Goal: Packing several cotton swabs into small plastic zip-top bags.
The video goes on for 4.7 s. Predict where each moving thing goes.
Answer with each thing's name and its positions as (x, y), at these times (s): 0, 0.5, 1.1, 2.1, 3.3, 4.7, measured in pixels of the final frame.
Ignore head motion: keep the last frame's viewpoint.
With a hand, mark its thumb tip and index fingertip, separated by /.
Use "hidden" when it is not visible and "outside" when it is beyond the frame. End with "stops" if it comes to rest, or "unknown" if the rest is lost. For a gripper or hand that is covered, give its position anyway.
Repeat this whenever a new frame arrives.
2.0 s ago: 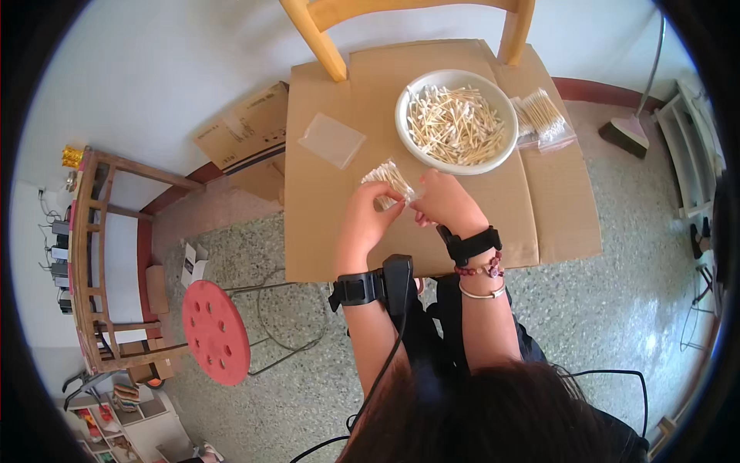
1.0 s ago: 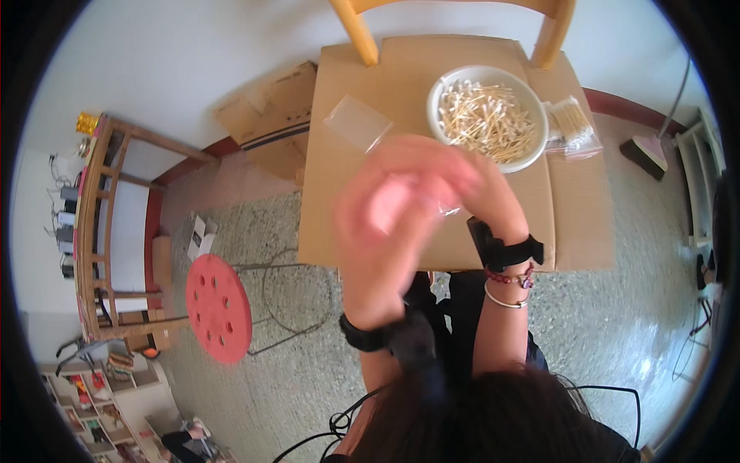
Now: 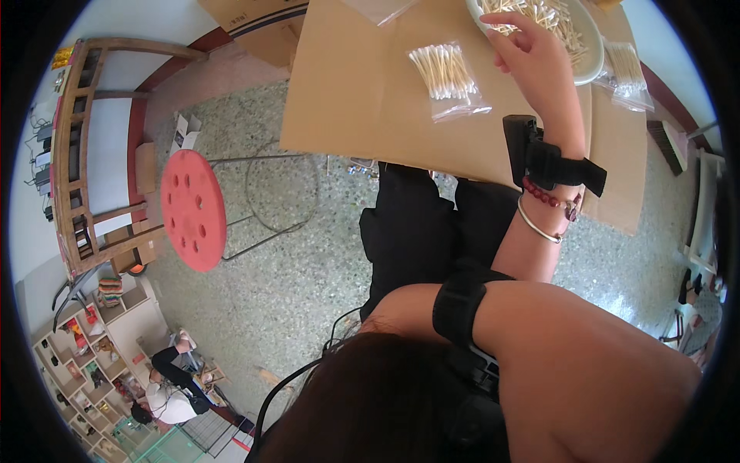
left hand: (602, 461)/(608, 449) (581, 418)/(595, 417) (419, 7)/(435, 9) (434, 14)/(447, 14) (458, 9)/outside (453, 109)/(452, 102)
right hand: (492, 35)/(483, 20) (485, 25)/(477, 12) (479, 29)/(488, 39) (502, 3)/outside (460, 7)/outside (498, 8)/(486, 4)

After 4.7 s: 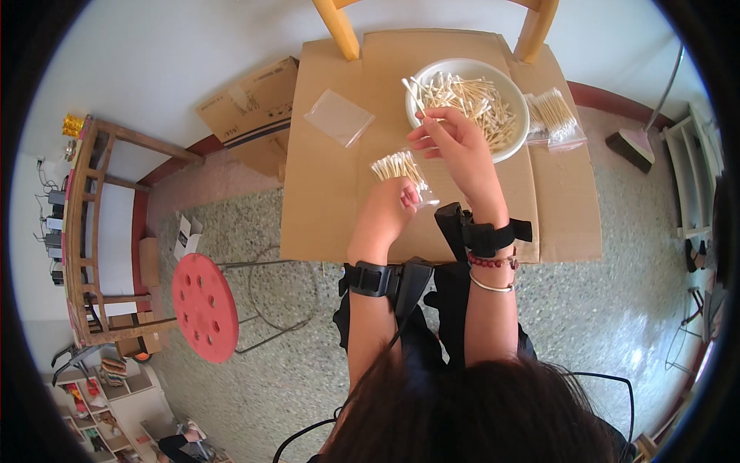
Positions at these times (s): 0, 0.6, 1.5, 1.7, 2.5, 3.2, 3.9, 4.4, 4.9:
clear zip bag partly filled with cotton swabs: (401, 175) (402, 156) (405, 158) (404, 157) (402, 171) (411, 170) stops
wooden cotton swab: (419, 106) (428, 107) (402, 134) hidden hidden hidden hidden hidden hidden
wooden cotton swab: hidden hidden hidden hidden hidden (460, 104) (405, 124) (413, 118) (388, 131)
left hand: (415, 207)/(413, 202) (386, 144)/(385, 143) (392, 145)/(390, 134) (386, 148)/(386, 135) (409, 202)/(410, 185) (425, 181)/(412, 160) (401, 128)/(402, 119) (395, 131)/(382, 118) (387, 137)/(377, 131)
right hand: (429, 119)/(421, 116) (443, 102)/(436, 99) (415, 137)/(418, 127) (417, 130)/(419, 118) (434, 149)/(438, 135) (465, 108)/(466, 105) (420, 123)/(413, 111) (424, 117)/(425, 116) (395, 135)/(401, 117)

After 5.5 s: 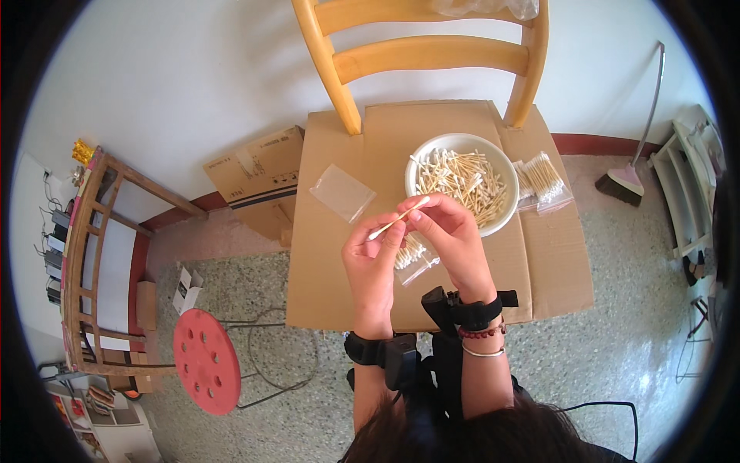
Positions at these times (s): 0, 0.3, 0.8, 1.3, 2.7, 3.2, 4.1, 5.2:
clear zip bag partly filled with cotton swabs: (410, 253) (410, 253) (402, 245) (400, 233) (381, 241) (388, 239) (399, 255) (399, 255)
wooden cotton swab: (399, 218) (403, 216) (459, 190) (433, 204) hidden hidden hidden hidden
wooden cotton swab: hidden hidden hidden hidden hidden (448, 193) (428, 187) (378, 218)
left hand: (396, 224)/(393, 214) (401, 223)/(395, 213) (430, 279)/(419, 272) (395, 231)/(393, 228) (392, 262)/(388, 253) (409, 244)/(403, 239) (416, 206)/(413, 191) (371, 220)/(370, 212)
right hand: (413, 214)/(409, 206) (414, 215)/(409, 208) (464, 187)/(462, 184) (445, 193)/(453, 177) (450, 205)/(447, 196) (448, 196)/(449, 192) (443, 191)/(435, 183) (389, 222)/(388, 208)

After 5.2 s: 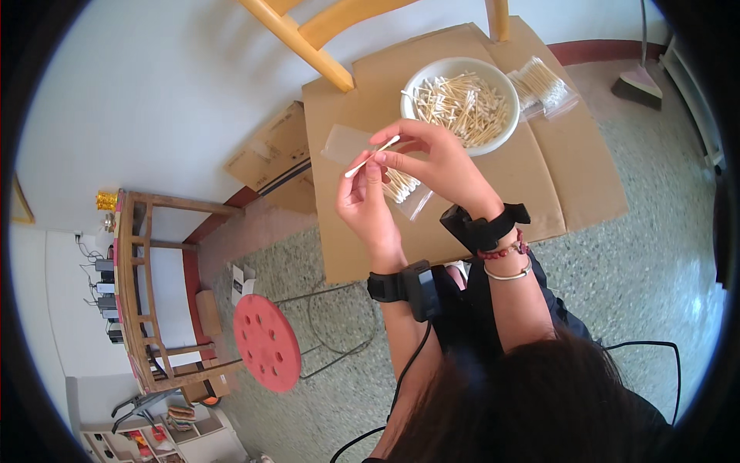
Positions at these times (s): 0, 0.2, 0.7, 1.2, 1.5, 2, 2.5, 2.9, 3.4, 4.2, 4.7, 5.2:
clear zip bag partly filled with cotton swabs: (404, 188) (404, 188) (404, 188) (397, 180) (391, 180) (391, 179) (393, 176) (403, 171) (405, 175) (409, 182) (421, 195) (421, 195)
wooden cotton swab: (372, 156) (356, 162) (401, 131) (413, 126) (403, 133) (400, 138) (406, 140) (406, 145) hidden hidden hidden hidden
wooden cotton swab: hidden hidden hidden hidden hidden hidden hidden hidden hidden hidden (451, 138) (397, 134)
left hand: (368, 160)/(367, 153) (352, 169)/(350, 157) (408, 156)/(406, 155) (443, 198)/(436, 189) (436, 196)/(432, 189) (426, 194)/(424, 185) (404, 169)/(397, 153) (395, 157)/(387, 141) (393, 154)/(380, 137) (405, 171)/(407, 161) (420, 188)/(423, 177) (407, 135)/(407, 132)
right hand: (380, 155)/(377, 144) (372, 160)/(368, 156) (413, 124)/(418, 125) (419, 111)/(419, 112) (411, 110)/(411, 109) (410, 114)/(411, 117) (413, 120)/(421, 112) (407, 137)/(414, 127) (409, 149)/(413, 142) (443, 133)/(442, 132) (453, 133)/(449, 134) (415, 130)/(406, 106)

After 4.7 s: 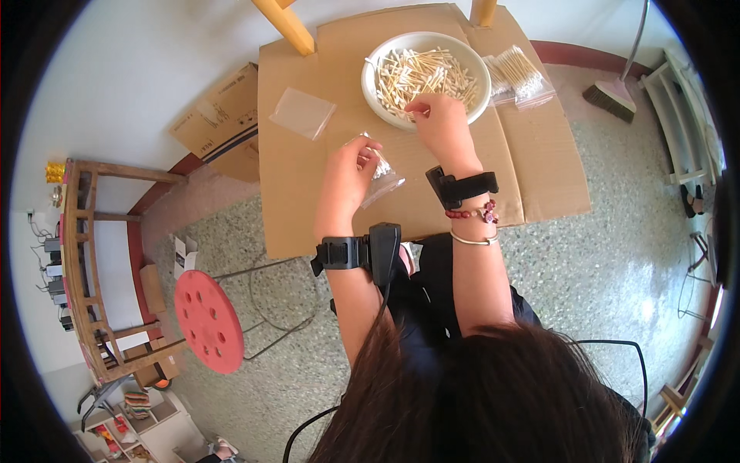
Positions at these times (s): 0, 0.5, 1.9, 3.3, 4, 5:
clear zip bag partly filled with cotton swabs: (380, 174) (380, 174) (380, 174) (362, 148) (356, 140) (359, 141)
wooden cotton swab: (413, 113) (357, 101) (347, 106) (380, 103) (356, 113) hidden
left hand: (373, 162)/(378, 150) (369, 104)/(368, 100) (348, 109)/(346, 100) (371, 163)/(365, 159) (345, 131)/(343, 118) (348, 131)/(341, 114)
right hand: (416, 108)/(411, 109) (379, 99)/(372, 72) (367, 101)/(362, 93) (390, 84)/(391, 72) (362, 107)/(364, 98) (382, 101)/(374, 88)

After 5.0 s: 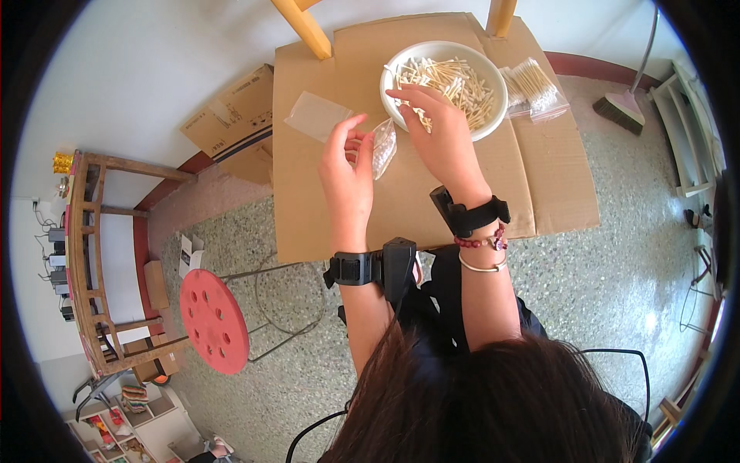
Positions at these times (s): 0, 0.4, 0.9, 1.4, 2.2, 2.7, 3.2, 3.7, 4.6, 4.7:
clear zip bag partly filled with cotton swabs: (383, 147) (382, 147) (380, 149) (388, 169) (401, 175) stops
wooden cotton swab: hidden hidden hidden hidden (417, 124) (409, 96) (385, 111) (369, 116) (376, 118) (403, 104)
left hand: (369, 137)/(363, 118) (365, 135)/(375, 127) (360, 148)/(378, 134) (387, 191)/(406, 191) (370, 164)/(374, 159) (377, 119)/(377, 115) (386, 117)/(383, 109) (364, 122)/(364, 109) (401, 152)/(378, 133) (408, 172)/(386, 156)
right hand: (406, 108)/(398, 95) (408, 111)/(398, 111) (412, 113)/(403, 111) (419, 126)/(419, 117) (417, 134)/(418, 124) (412, 104)/(412, 92) (387, 116)/(387, 103) (375, 120)/(372, 110) (379, 114)/(380, 115) (396, 107)/(404, 108)

